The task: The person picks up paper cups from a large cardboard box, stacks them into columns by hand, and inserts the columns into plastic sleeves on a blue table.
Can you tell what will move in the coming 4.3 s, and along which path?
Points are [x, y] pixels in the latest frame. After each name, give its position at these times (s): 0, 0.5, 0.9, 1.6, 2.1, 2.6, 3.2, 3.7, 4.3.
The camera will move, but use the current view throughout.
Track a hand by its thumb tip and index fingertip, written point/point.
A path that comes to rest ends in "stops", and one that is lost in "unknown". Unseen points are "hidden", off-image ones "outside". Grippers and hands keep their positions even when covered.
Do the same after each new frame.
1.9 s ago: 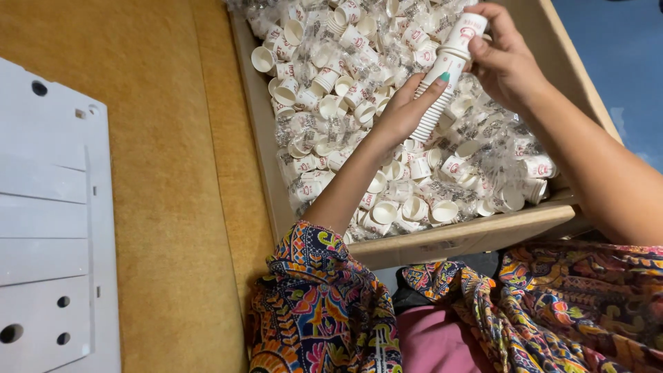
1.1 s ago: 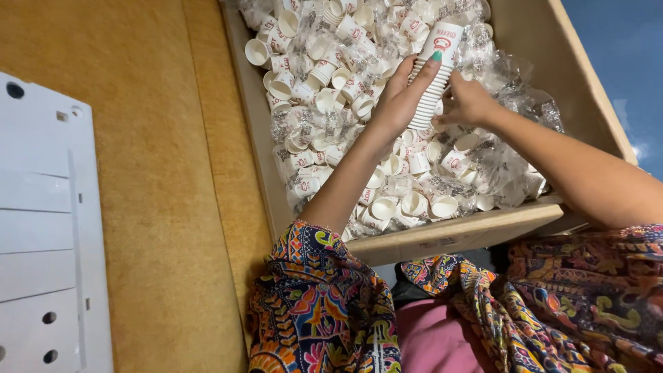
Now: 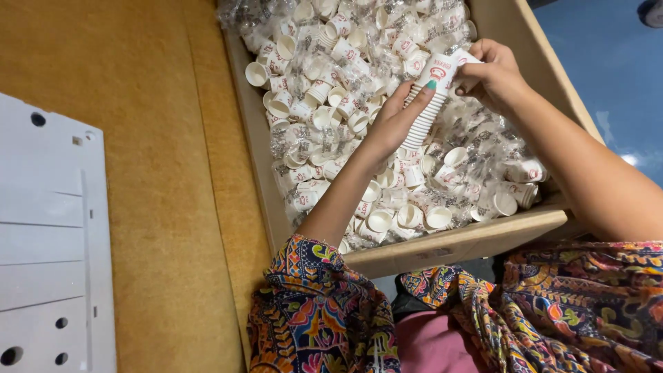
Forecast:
tall stack of paper cups: [427, 102] [424, 111] [414, 95] [418, 94] [424, 109] [428, 116] [429, 103] stops
white paper cup with red print: [463, 62] [440, 67] [421, 56] [428, 56] [441, 79] hidden hidden hidden hidden
white paper cup with red print: hidden hidden hidden [452, 85] [489, 38] [447, 83] [440, 66] stops
short stack of paper cups: hidden hidden hidden hidden hidden hidden [478, 108] [485, 102] [481, 57]
left hand: [429, 87]/[432, 87] [432, 92]/[433, 93] [411, 75]/[424, 82] [412, 77]/[427, 75] [430, 97]/[431, 95] [434, 97]/[436, 96] [426, 85]/[433, 84] stops
right hand: [458, 69]/[469, 57] [470, 61]/[467, 64] [434, 87]/[426, 75] [439, 100]/[434, 66] [490, 47]/[450, 42] [446, 102]/[411, 84] [436, 164]/[434, 151] [448, 162]/[450, 141] [489, 42]/[458, 57]

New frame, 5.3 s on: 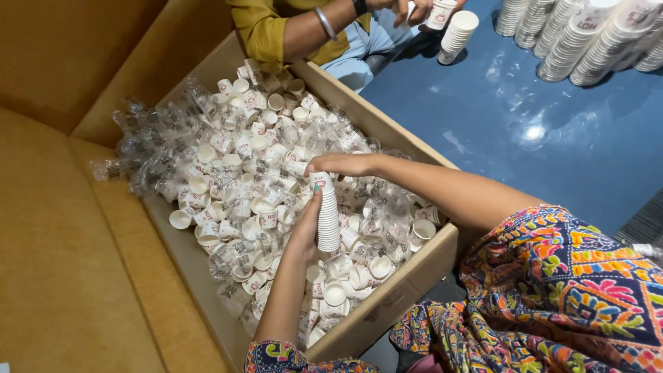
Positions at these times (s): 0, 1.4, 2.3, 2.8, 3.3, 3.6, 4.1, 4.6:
tall stack of paper cups: [326, 211] [317, 202] [339, 211] [309, 198] [309, 197] [308, 193] [376, 147] [537, 98]
clear plastic sleeve: hidden hidden hidden hidden hidden [340, 142] [408, 65] [581, 17]
short stack of paper cups: [321, 184] [294, 184] hidden hidden hidden hidden hidden hidden
white paper cup with red print: hidden [329, 150] [327, 180] [290, 172] [289, 173] [289, 170] [359, 122] hidden
left hand: [317, 190]/[332, 197] [304, 191]/[318, 189] [335, 195]/[340, 195] [297, 192]/[303, 185] [297, 194]/[301, 185] [298, 189]/[303, 181] [370, 153]/[370, 139] [549, 110]/[520, 99]
right hand: [313, 167]/[307, 177] [328, 159]/[324, 142] [312, 187]/[319, 180] [358, 178]/[342, 151] [343, 144]/[346, 138] [357, 141]/[359, 140] [434, 38]/[445, 16] [598, 4]/outside

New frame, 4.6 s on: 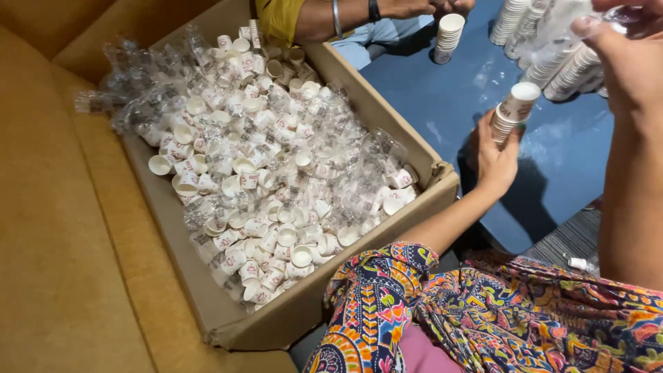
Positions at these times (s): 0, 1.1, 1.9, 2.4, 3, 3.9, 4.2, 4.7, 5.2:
tall stack of paper cups: [512, 114] [509, 116] [509, 116] [509, 116] [509, 116] [496, 141] [494, 166] [525, 200] [562, 127]
clear plastic sleeve: [565, 36] [529, 102] [552, 104] [589, 76] [544, 98] [493, 136] [486, 166] [513, 194] [548, 129]
left hand: [520, 125]/[497, 111] [486, 62]/[510, 22] [507, 37]/[512, 42] [525, 34]/[529, 46] [500, 85]/[499, 96] [472, 125]/[471, 134] [475, 127]/[477, 133] [478, 116]/[480, 116] [553, 138]/[527, 84]
right hand: [582, 26]/[595, 5] [582, 14]/[577, 8] [561, 5]/[542, 32] [582, 4]/[567, 34] [537, 85]/[542, 94] [495, 126]/[487, 126] [504, 121]/[495, 127] [539, 110]/[523, 123] [652, 82]/[648, 85]

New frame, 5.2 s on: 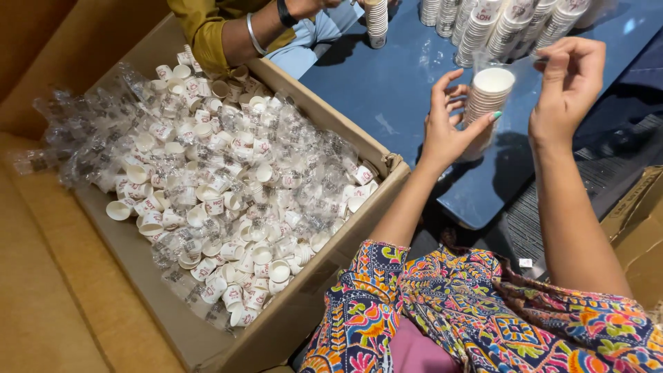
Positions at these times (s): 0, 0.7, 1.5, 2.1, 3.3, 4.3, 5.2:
tall stack of paper cups: [486, 109] [456, 90] [460, 94] [441, 105] [484, 60] hidden hidden
clear plastic sleeve: [486, 109] [457, 90] [458, 97] [436, 111] [480, 63] hidden hidden
left hand: [493, 117]/[457, 72] [459, 110]/[452, 88] [463, 113]/[464, 87] [445, 94]/[438, 68] [405, 93]/[409, 103] [235, 204]/[231, 208] [186, 196]/[195, 193]
right hand: [558, 51]/[558, 53] [455, 103]/[463, 93] [459, 97]/[483, 90] [451, 96]/[472, 80] [452, 99]/[478, 102] [339, 173]/[328, 173] [194, 176]/[198, 177]

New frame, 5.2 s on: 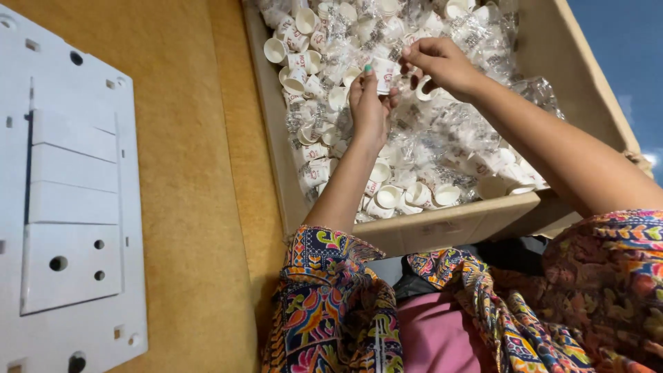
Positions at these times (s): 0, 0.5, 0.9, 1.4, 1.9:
small stack of paper cups: [382, 77] [379, 72] [402, 77] [396, 70] [384, 74]
few nested paper cups: hidden [404, 97] [421, 40] [419, 18] [399, 52]
left hand: [376, 72]/[381, 73] [364, 68]/[368, 66] [393, 72]/[396, 63] [393, 68]/[394, 53] [386, 69]/[379, 57]
right hand: [404, 56]/[402, 57] [417, 106]/[411, 86] [434, 51]/[427, 27] [425, 22]/[422, 0] [407, 55]/[414, 48]

